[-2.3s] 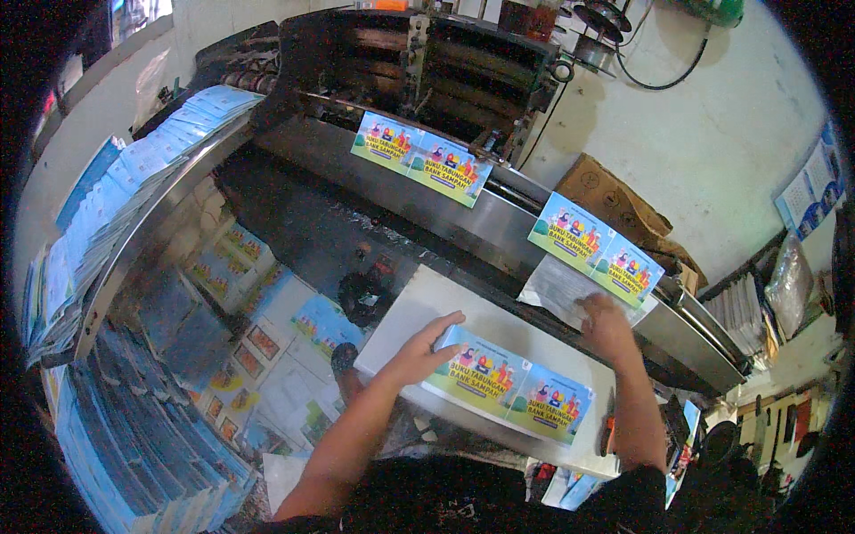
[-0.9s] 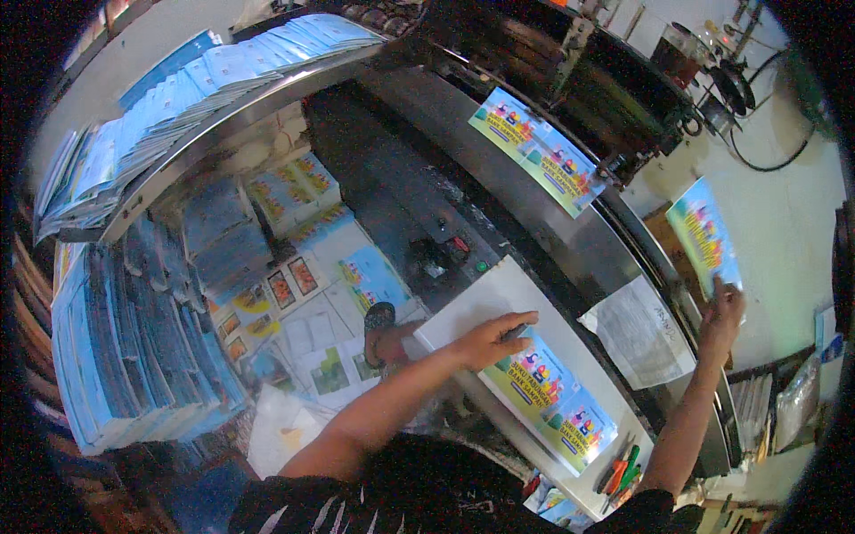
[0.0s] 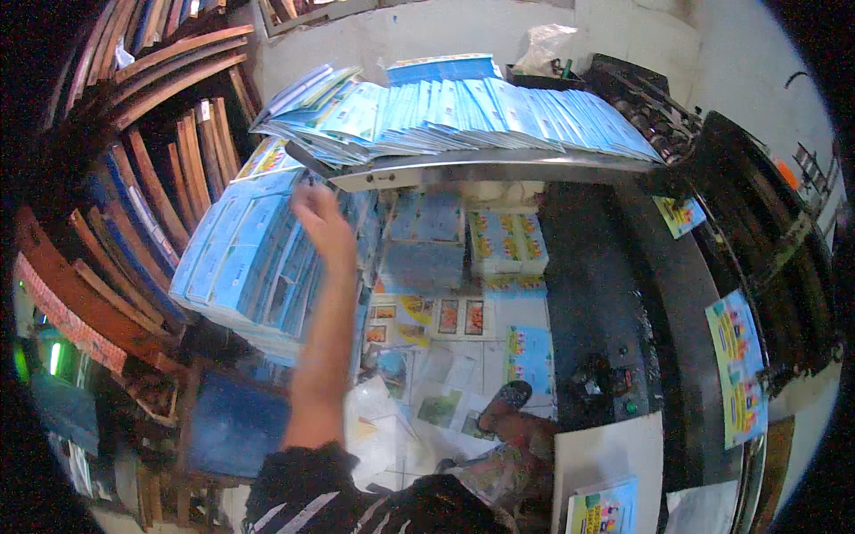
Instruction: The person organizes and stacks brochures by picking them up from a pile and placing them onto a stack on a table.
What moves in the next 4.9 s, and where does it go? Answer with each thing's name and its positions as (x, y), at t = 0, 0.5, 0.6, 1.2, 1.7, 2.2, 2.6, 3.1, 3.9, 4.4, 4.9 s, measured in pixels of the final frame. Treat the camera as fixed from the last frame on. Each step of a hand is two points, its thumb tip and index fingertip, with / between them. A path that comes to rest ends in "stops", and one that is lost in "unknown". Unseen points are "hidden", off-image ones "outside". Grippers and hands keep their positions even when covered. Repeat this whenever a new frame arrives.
bunch of folded blue booklets: (297, 96) (303, 94) (295, 93) outside (623, 110) (682, 175) stops
colorful open brochure: (604, 511) (604, 511) (604, 511) (604, 511) (604, 511) (604, 511) (604, 511) outside outside outside (781, 474)
left hand: (322, 188)/(311, 187) (261, 108)/(268, 110) (257, 106)/(262, 106) (317, 12)/(320, 23) (616, 96)/(589, 98) (632, 429)/(650, 417) (641, 468)/(643, 466) (605, 505)/(639, 461) (567, 486)/(609, 455) (637, 463)/(642, 459) (612, 476)/(639, 459)

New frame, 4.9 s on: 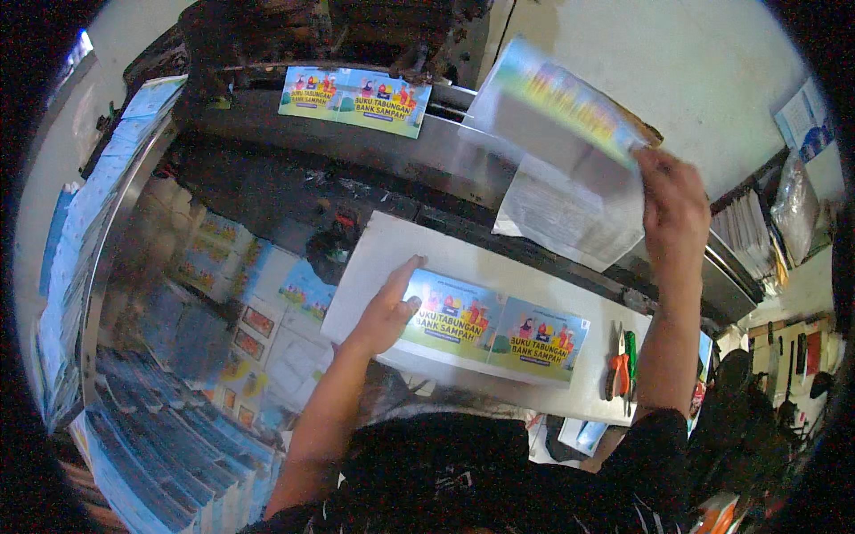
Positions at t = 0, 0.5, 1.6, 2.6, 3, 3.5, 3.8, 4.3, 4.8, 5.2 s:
colorful open brochure: (561, 107) (344, 112) (344, 112) (344, 112) (344, 112) hidden hidden hidden hidden hidden
colorful open brochure: (494, 327) (494, 327) (475, 325) (354, 99) stops
colorful open brochure: hidden hidden hidden (488, 339) (488, 339) (486, 330) (573, 86) (554, 150) stops
colorful open brochure: hidden hidden hidden hidden hidden hidden (490, 332) (490, 332) (490, 332) (481, 316)
left hand: (412, 300)/(416, 262) (391, 285)/(403, 261) (414, 288)/(423, 259) (420, 300)/(425, 259) (422, 299)/(424, 260) (395, 277)/(417, 255) (395, 272)/(410, 253) (392, 281)/(412, 262) (401, 279)/(413, 258) (408, 281)/(420, 257)
right hand: (650, 183)/(639, 149) (533, 416)/(507, 382) (513, 383)/(517, 331) (561, 289)/(562, 251) (503, 400)/(509, 340) (525, 380)/(515, 345) (647, 157)/(636, 121) (514, 374)/(515, 323) (509, 390)/(507, 337) (556, 319)/(550, 311)

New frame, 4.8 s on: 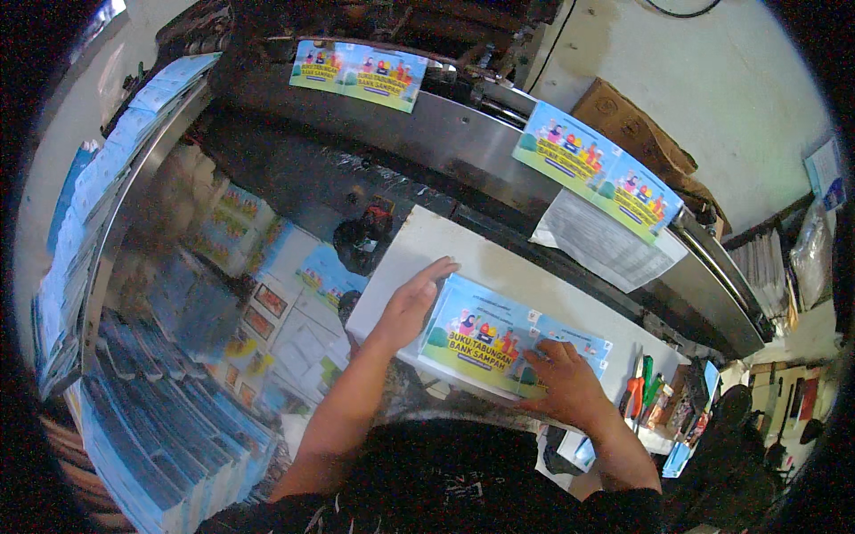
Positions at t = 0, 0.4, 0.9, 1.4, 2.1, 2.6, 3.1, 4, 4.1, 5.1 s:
colorful open brochure: (514, 347) (512, 333) (605, 157) (404, 86) (404, 86) (404, 86) (404, 86) hidden hidden hidden
colorful open brochure: hidden hidden (512, 338) (512, 338) (601, 167) (402, 89) (402, 89) (402, 89) (402, 89) hidden
colorful open brochure: hidden hidden hidden hidden (521, 339) (521, 339) (513, 330) (603, 179) stops
colorful open brochure: hidden hidden hidden hidden hidden hidden hidden (516, 346) (516, 346) (640, 88)
left hand: (433, 284)/(446, 262) (440, 286)/(454, 262) (465, 312)/(467, 265) (458, 305)/(463, 263) (461, 303)/(462, 264) (457, 303)/(462, 263) (455, 291)/(457, 260) (462, 310)/(462, 269) (461, 309)/(461, 269) (449, 284)/(455, 262)
right hand: (523, 406)/(529, 354) (582, 344)/(577, 335) (639, 201)/(628, 178) (532, 400)/(535, 345) (688, 196)/(685, 172) (596, 285)/(597, 268) (538, 385)/(540, 343) (600, 278)/(599, 256) (590, 300)/(591, 275) (684, 172)/(677, 141)

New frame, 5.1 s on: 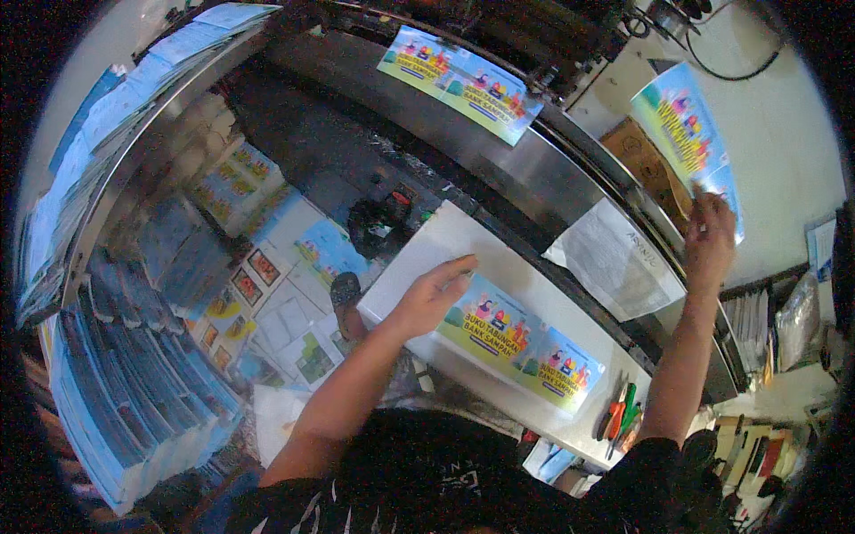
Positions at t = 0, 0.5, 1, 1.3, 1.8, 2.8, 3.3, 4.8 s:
colorful open brochure: (688, 144) (449, 88) (449, 88) (449, 88) (449, 88) (449, 88) (449, 88) hidden
colorful open brochure: (521, 346) (521, 346) (521, 346) (514, 337) (517, 329) (627, 208) stops
colorful open brochure: hidden hidden hidden hidden hidden (518, 344) (521, 334) (472, 84)
right hand: (697, 220)/(697, 192) (542, 381)/(551, 344) (528, 398)/(539, 354) (526, 395)/(534, 353) (545, 380)/(548, 358) (533, 386)/(543, 351) (546, 386)/(546, 362) (576, 355)/(575, 338)

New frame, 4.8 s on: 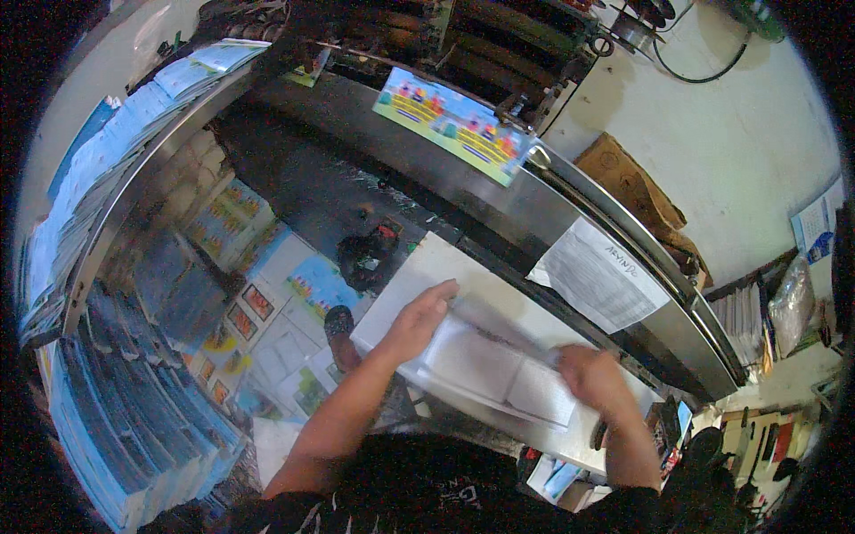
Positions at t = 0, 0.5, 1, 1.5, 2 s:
colorful open brochure: (510, 347) (605, 211) (429, 117) stops
colorful open brochure: hidden (509, 359) (509, 359) (559, 285) (604, 223)
left hand: (446, 309)/(449, 284) (459, 320)/(456, 290) stops
right hand: (565, 369)/(563, 354) (628, 257)/(627, 238) (522, 406)/(526, 372) (635, 296)/(636, 289) (610, 278)/(608, 264)

